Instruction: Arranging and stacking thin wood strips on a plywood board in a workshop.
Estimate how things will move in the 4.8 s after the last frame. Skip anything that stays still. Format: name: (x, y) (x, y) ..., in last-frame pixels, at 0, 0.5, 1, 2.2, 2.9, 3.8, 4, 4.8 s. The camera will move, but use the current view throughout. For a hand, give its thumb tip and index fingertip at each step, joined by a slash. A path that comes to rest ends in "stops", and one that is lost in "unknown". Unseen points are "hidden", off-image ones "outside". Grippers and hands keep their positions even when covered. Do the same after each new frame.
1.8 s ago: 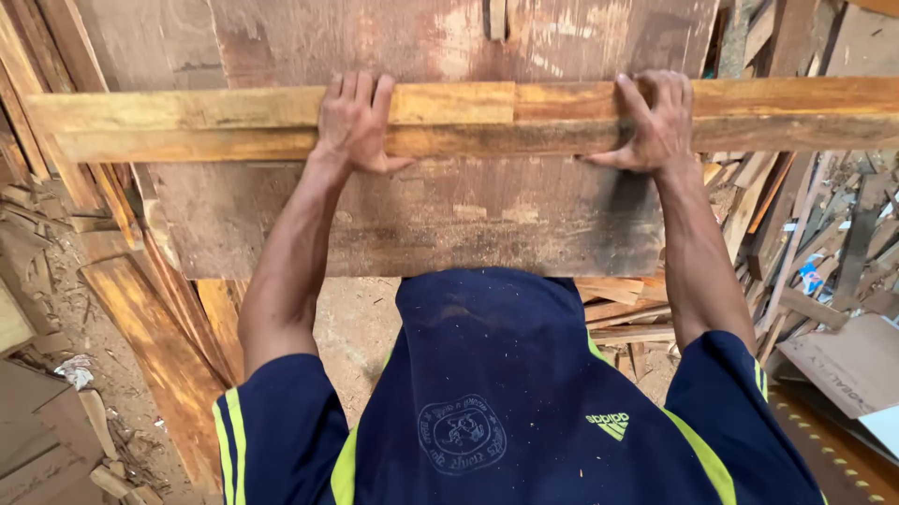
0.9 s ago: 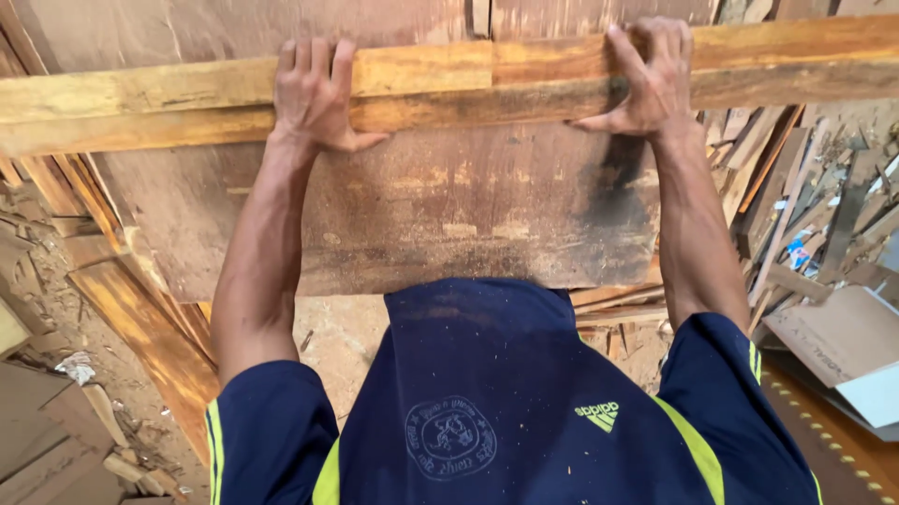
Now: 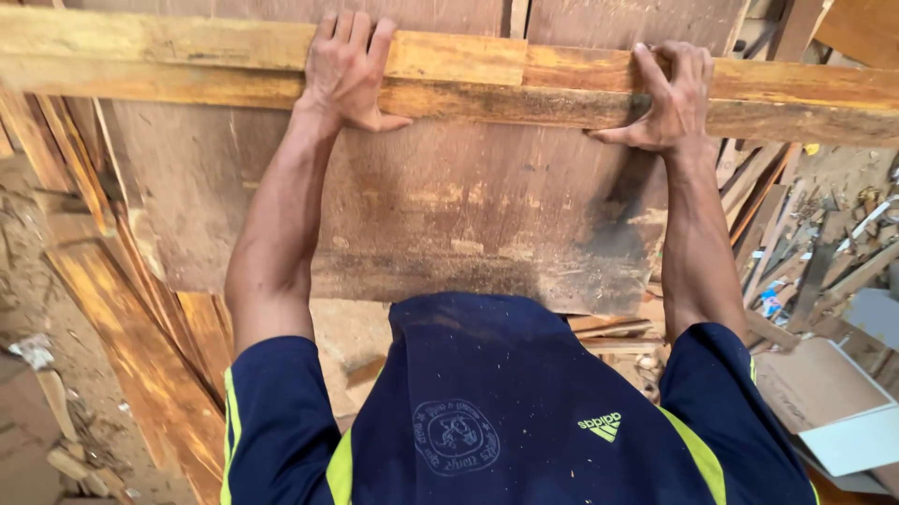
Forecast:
pale yellow wood strip: (260, 45) (232, 35) (151, 104) (362, 281) (351, 185) (426, 191) (415, 183) (285, 182)
pair of orange and tan wood strips: (260, 88) (244, 81) (156, 161) (343, 318) (352, 301) stops
pair of orange-brown wood strips: (751, 101) (777, 72) (737, 170) (418, 237) (411, 210) (426, 224) (405, 216) (295, 215)
pair of short wood offcuts: hidden hidden hidden (583, 276) (633, 244) (760, 246) (781, 221) (669, 201)
left hand: (415, 121)/(379, 30) (412, 107)/(371, 15) (315, 13)/outside (181, 280)/(138, 283) (214, 166)/(197, 170) (333, 165)/(311, 144) (530, 240)/(523, 168) (442, 232)/(415, 160)
right hand: (594, 143)/(639, 53) (602, 125)/(645, 18) (608, 142)/(673, 50) (274, 259)/(275, 188) (496, 210)/(495, 171) (598, 263)/(644, 180) (661, 251)/(687, 186) (561, 238)/(571, 172)

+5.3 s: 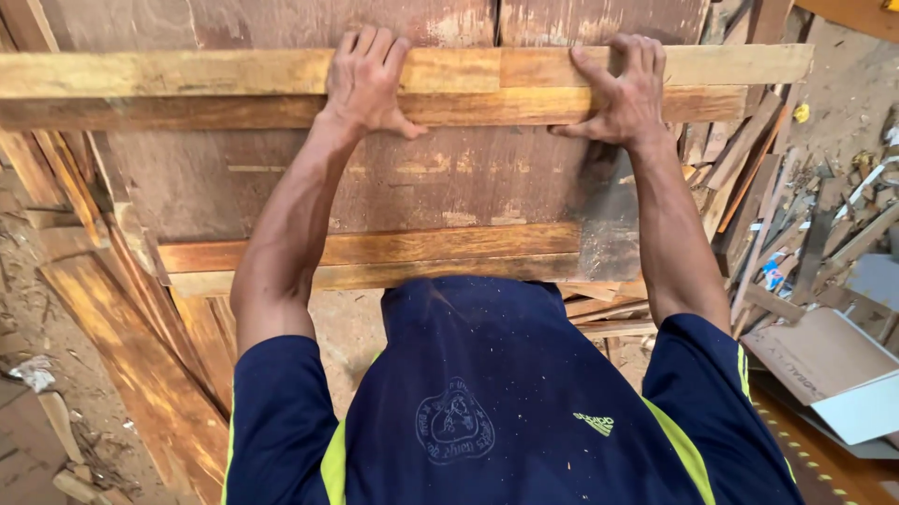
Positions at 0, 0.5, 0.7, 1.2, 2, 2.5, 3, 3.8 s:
pale yellow wood strip: (246, 73) (252, 49) (244, 45) (202, 38) (214, 126) (282, 140) (308, 148) (375, 190)
pair of orange-brown wood strips: (260, 112) (264, 91) (252, 88) (228, 80) (230, 163) (297, 170) (326, 181) (398, 169)
pair of short wood offcuts: (660, 84) (660, 72) (662, 75) (668, 59) (687, 136) (720, 297) hidden hidden
left hand: (432, 133)/(398, 47) (420, 128)/(394, 29) (425, 125)/(393, 28) (419, 116)/(389, 12) (396, 159)/(355, 77) (287, 209)/(268, 107) (301, 200)/(296, 123) (349, 246)/(362, 160)
right hand: (556, 137)/(576, 57) (560, 127)/(581, 48) (561, 124)/(582, 47) (555, 118)/(576, 29) (637, 170)/(705, 90) (673, 309)/(738, 273) (648, 205)/(677, 185) (496, 246)/(508, 145)

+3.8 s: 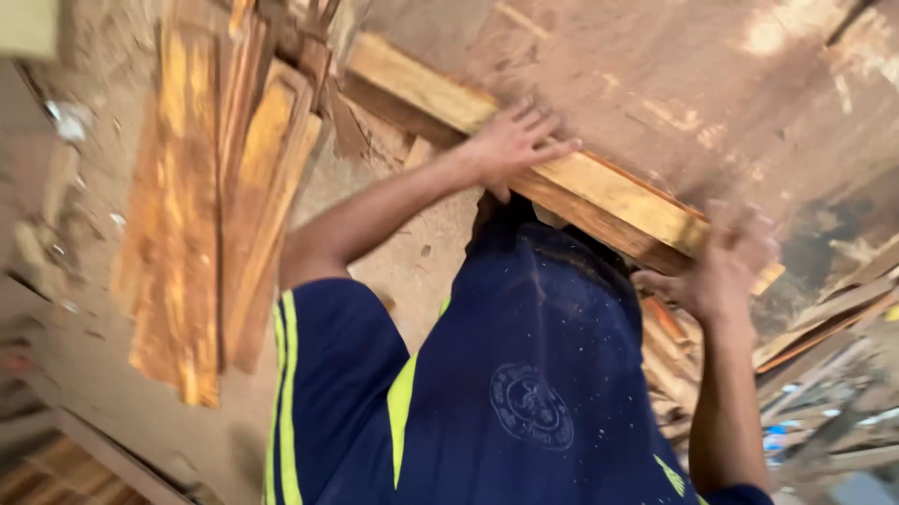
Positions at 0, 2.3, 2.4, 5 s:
pale yellow wood strip: (562, 168) hidden hidden (566, 312)
pair of long pale wood strips: hidden outside outside (496, 219)
left hand: (500, 203)/(575, 138) (309, 84)/(295, 67) (308, 80)/(295, 63) (295, 401)/(277, 387)

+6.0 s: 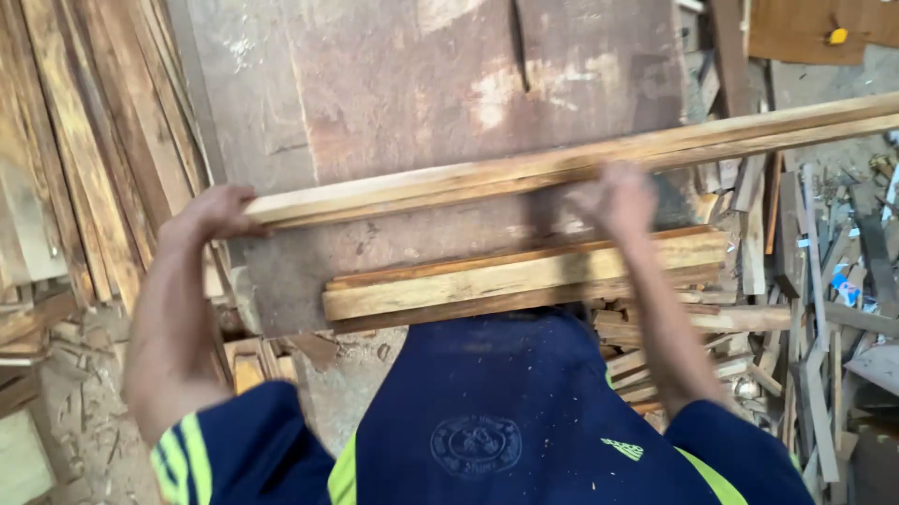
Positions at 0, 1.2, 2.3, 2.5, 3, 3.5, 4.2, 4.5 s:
pair of long pale wood strips: (604, 159) (550, 196) (565, 172) (566, 174) (603, 169) (630, 148) (717, 126) (707, 118)
left hand: (268, 239)/(258, 210) (267, 191)/(247, 146) (318, 201)/(272, 120) (313, 198)/(271, 115) (308, 207)/(254, 129) (368, 185)/(326, 125) (461, 152)/(422, 71) (460, 150)/(422, 62)
right hand: (569, 198)/(593, 169) (599, 227)/(605, 199) (578, 206)/(587, 174) (583, 207)/(593, 174) (577, 195)/(606, 127) (663, 106)/(663, 109) (717, 117)/(700, 94) (723, 104)/(707, 90)

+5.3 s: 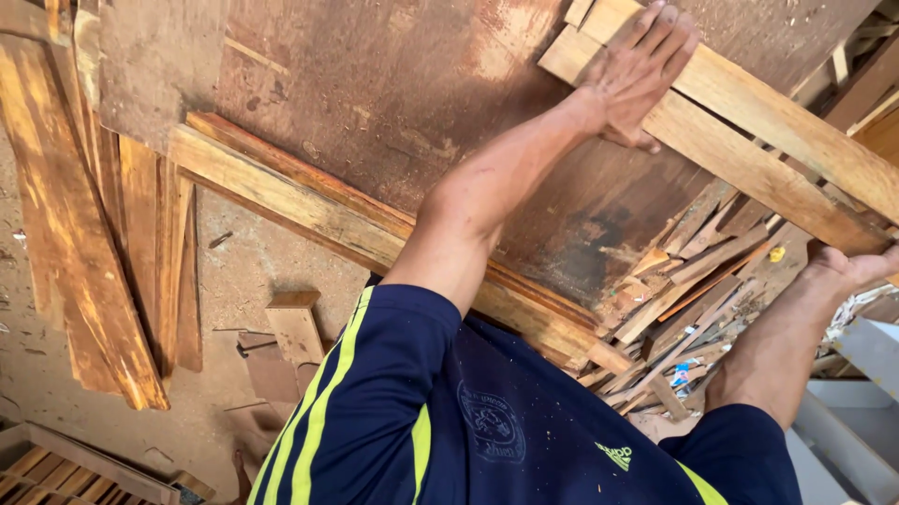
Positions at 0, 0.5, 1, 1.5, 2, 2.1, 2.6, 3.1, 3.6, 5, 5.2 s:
pale yellow wood strip: (377, 241) (377, 241) (377, 241) (495, 222) (461, 114) (449, 94) (402, 50) (434, 97) (418, 52) hidden outside
pair of long pale wood strips: (836, 196) (842, 260) (722, 261) (610, 191) (598, 188) (593, 179) (586, 176) (626, 191) (628, 193) (633, 127) (641, 125)
left hand: (656, 150)/(688, 27) (640, 177)/(676, 67) (516, 187)/(523, 91) (295, 67)/outside (261, 90)/outside (210, 22)/outside outside (365, 63)/(342, 10) (530, 179)/(568, 94) unknown
right hand: outside/(898, 212) (883, 269)/(866, 244) (707, 278)/(682, 279) (611, 303)/(633, 263) (607, 230)/(641, 192) (592, 204)/(622, 169) (528, 146)/(559, 109) (592, 214)/(656, 143) (658, 251)/(720, 193) (679, 199)/(745, 133) (682, 194)/(746, 127)

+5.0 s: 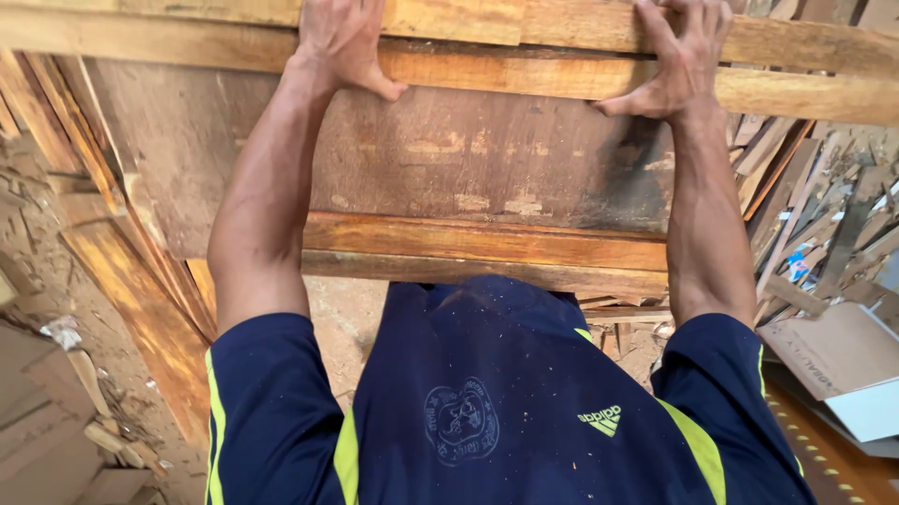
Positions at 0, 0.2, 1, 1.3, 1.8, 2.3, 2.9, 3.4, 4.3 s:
pale yellow wood strip: hidden (255, 15) outside outside (216, 22) (266, 7) outside (183, 49) (377, 36)
pair of long pale wood strips: (541, 49) (534, 48) (539, 51) (534, 42) (533, 63) (554, 34) (601, 29) (513, 44) (638, 101)
right hand: (597, 115)/(639, 9) (598, 108)/(634, 2) (594, 115)/outside (586, 105)/outside (589, 122)/(614, 14) (620, 103)/outside (639, 99)/(685, 10) (571, 92)/outside (698, 140)/(720, 75)

